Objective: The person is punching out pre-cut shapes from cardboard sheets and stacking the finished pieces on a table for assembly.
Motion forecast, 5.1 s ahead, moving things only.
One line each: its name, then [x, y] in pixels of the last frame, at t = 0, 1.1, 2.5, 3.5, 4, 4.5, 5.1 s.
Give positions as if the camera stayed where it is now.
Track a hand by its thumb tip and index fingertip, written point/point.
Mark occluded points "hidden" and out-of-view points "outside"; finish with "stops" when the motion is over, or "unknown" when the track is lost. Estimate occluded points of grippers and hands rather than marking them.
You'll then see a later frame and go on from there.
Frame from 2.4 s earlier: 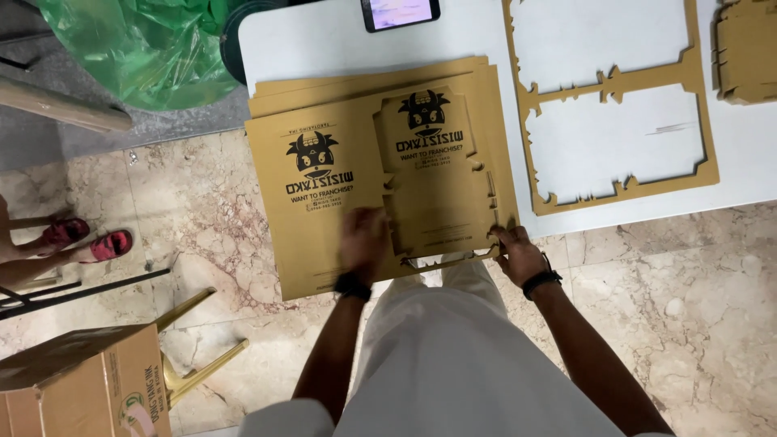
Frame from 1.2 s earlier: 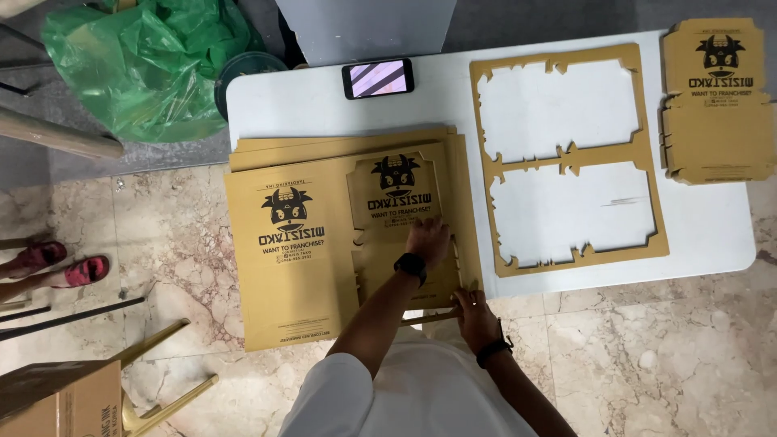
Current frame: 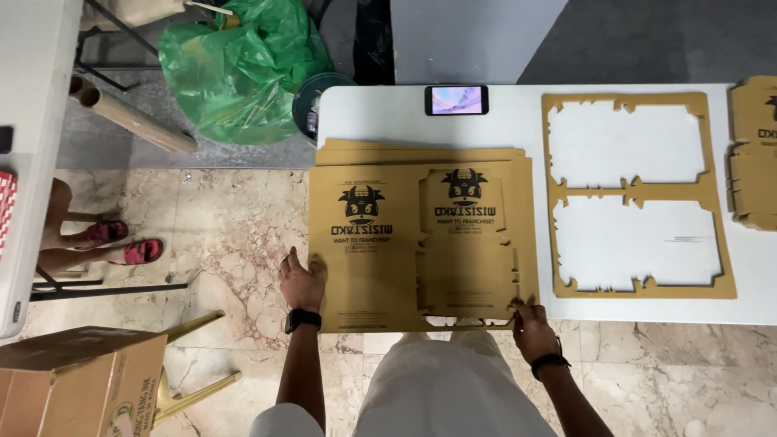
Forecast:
printed die-cut cardboard sheets: [415, 248] [424, 246] [404, 233] [411, 235] stops
left hand: [314, 256]/[293, 248] [326, 247]/[315, 242] [325, 190]/[327, 196] [387, 193]/[352, 163] [401, 191]/[358, 162] [397, 202]/[355, 167] [388, 201]/[355, 173]
right hand: [517, 320]/[511, 303] [519, 327]/[515, 303] [406, 199]/[416, 202] [409, 198]/[418, 204] [412, 196]/[422, 202] [398, 208]/[409, 214] [383, 196]/[398, 215]

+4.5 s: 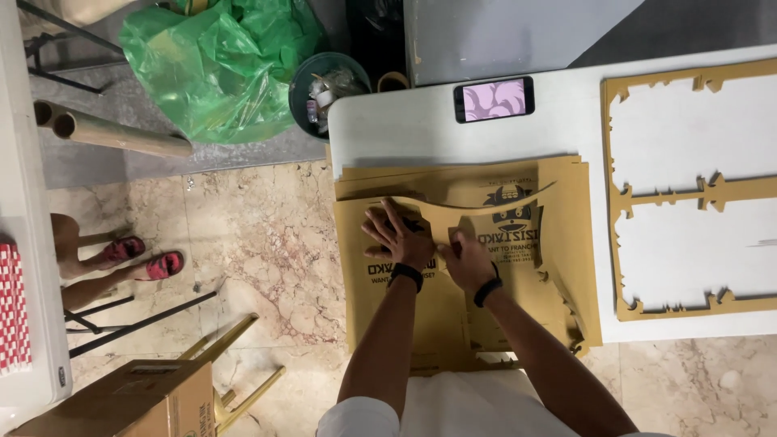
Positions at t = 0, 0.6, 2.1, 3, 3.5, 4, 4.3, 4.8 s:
printed die-cut cardboard sheets: [461, 277] [460, 278] [463, 271] [463, 268] [455, 274] [449, 280] stops
left hand: [435, 233]/[383, 200] [424, 232]/[383, 206] [456, 289]/[438, 232] [457, 286]/[439, 233] [367, 254]/[357, 238] [348, 246]/[337, 241] [346, 234]/[341, 239] [345, 235]/[339, 241]
right hand: [438, 245]/[450, 247] [425, 246]/[444, 266] [455, 215]/[446, 253] [459, 236]/[446, 245] [446, 226]/[450, 229] [433, 223]/[452, 216] [449, 223]/[466, 219] [346, 247]/[357, 269]

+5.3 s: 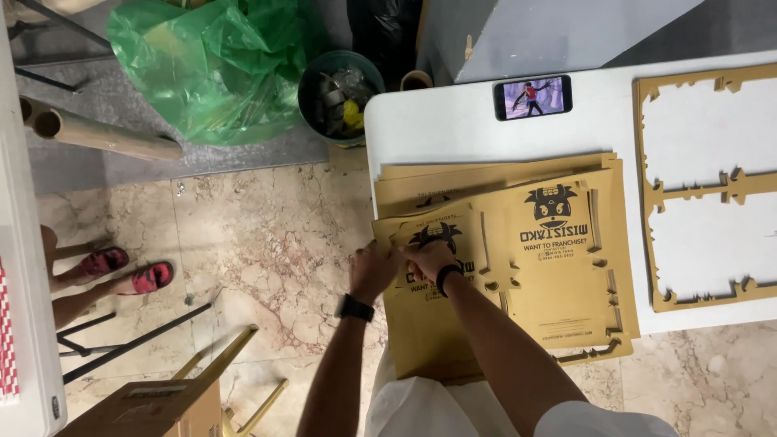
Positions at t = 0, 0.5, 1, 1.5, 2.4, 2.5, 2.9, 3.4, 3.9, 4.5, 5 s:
printed die-cut cardboard sheets: [498, 282] [499, 272] [500, 271] [502, 269] [501, 271] [501, 270] [499, 269] [505, 266] [503, 267] [499, 266] [494, 267]
left hand: [407, 244]/[389, 260] [406, 227]/[394, 250] [398, 223]/[386, 239] [399, 213]/[387, 225] [397, 233]/[401, 214] [394, 233]/[398, 216] [407, 213]/[406, 206] [408, 227]/[404, 221] [409, 223]/[400, 214] [401, 233]/[377, 233] [408, 246]/[396, 246]
right hand: [402, 248]/[408, 266] [404, 230]/[409, 264] [404, 227]/[411, 262] [404, 211]/[407, 241] [404, 218]/[409, 245] [404, 218]/[409, 244] [404, 213]/[406, 243] [408, 222]/[410, 245] [408, 218]/[409, 245] [401, 232]/[410, 256] [404, 240]/[417, 255]

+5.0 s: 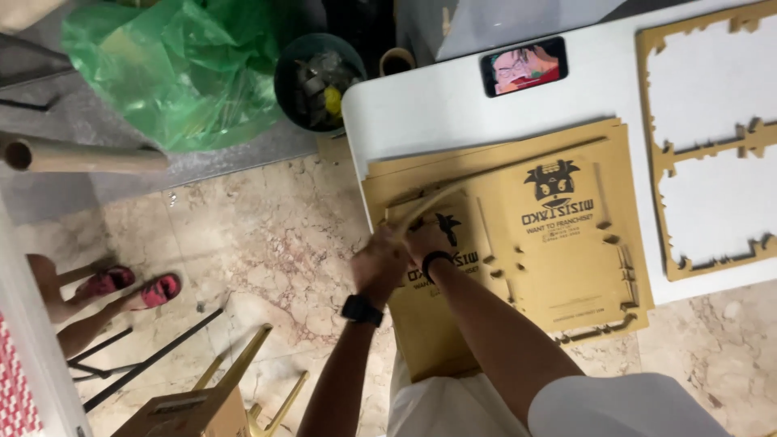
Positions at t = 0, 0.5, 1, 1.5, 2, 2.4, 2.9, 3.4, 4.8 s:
left hand: [407, 241]/[394, 242] [393, 244]/[395, 244] [391, 252]/[401, 257] [392, 248]/[394, 263] [411, 278]/[415, 281] [398, 259]/[405, 271] [414, 315]/[395, 306] [402, 306]/[396, 309] [422, 339]/[411, 342]
right hand: [404, 231]/[418, 247] [385, 227]/[411, 239] [439, 295]/[445, 294] [400, 290]/[430, 311] [410, 288]/[432, 307] [412, 287]/[438, 302] [405, 289]/[441, 308] [430, 313]/[447, 330] [425, 339]/[448, 352]

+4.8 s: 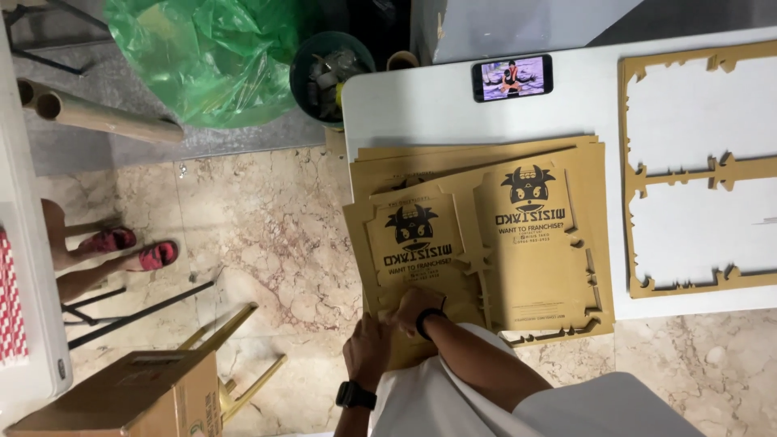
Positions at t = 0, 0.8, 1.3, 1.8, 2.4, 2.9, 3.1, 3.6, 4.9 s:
printed die-cut cardboard sheets: [476, 255] [484, 259] [487, 256] [479, 255] [475, 256] [466, 254] [462, 252] [471, 242] [462, 238]
left hand: [385, 321]/[374, 324] [390, 335]/[385, 335] [387, 335]/[382, 338] [392, 334]/[383, 338] [408, 342]/[409, 345] [410, 335]/[413, 338] [412, 332]/[415, 333] [416, 332]/[419, 330] [392, 328]/[390, 336]
right hand: [384, 318]/[403, 331] [398, 338]/[417, 348] [403, 334]/[415, 335] [399, 326]/[405, 331] [381, 346]/[405, 355] [419, 344]/[441, 349] [414, 345]/[439, 346] [418, 334]/[433, 335] [407, 328]/[428, 330]

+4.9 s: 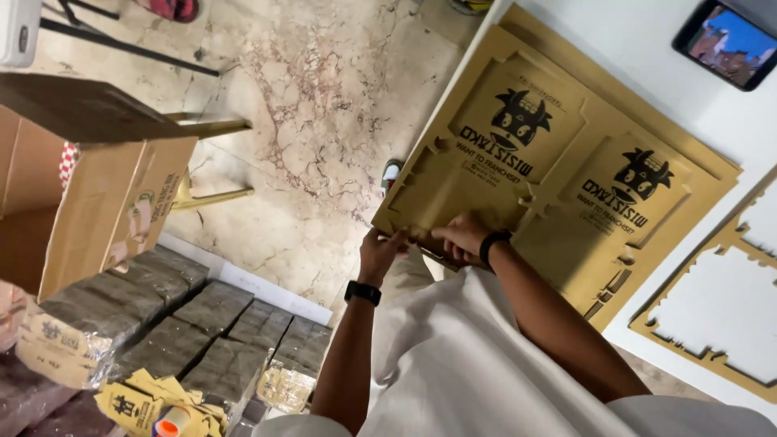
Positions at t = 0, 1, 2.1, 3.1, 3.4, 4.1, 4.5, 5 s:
printed die-cut cardboard sheets: [544, 187] [541, 189] [542, 198] [520, 206] [519, 203] [524, 197] [536, 206] [538, 211]
left hand: [413, 228]/[399, 235] [397, 229]/[384, 232] [390, 229]/[384, 229] [390, 227]/[380, 231] [391, 226]/[386, 238] [379, 239]/[396, 226] [401, 244]/[389, 198] [485, 296]/[529, 224]
right hand: [427, 236]/[444, 251] [394, 210]/[418, 232] [415, 226]/[425, 232] [406, 227]/[414, 224] [412, 227]/[417, 227] [428, 207]/[426, 210] [501, 311]/[486, 320] [487, 291]/[465, 275]

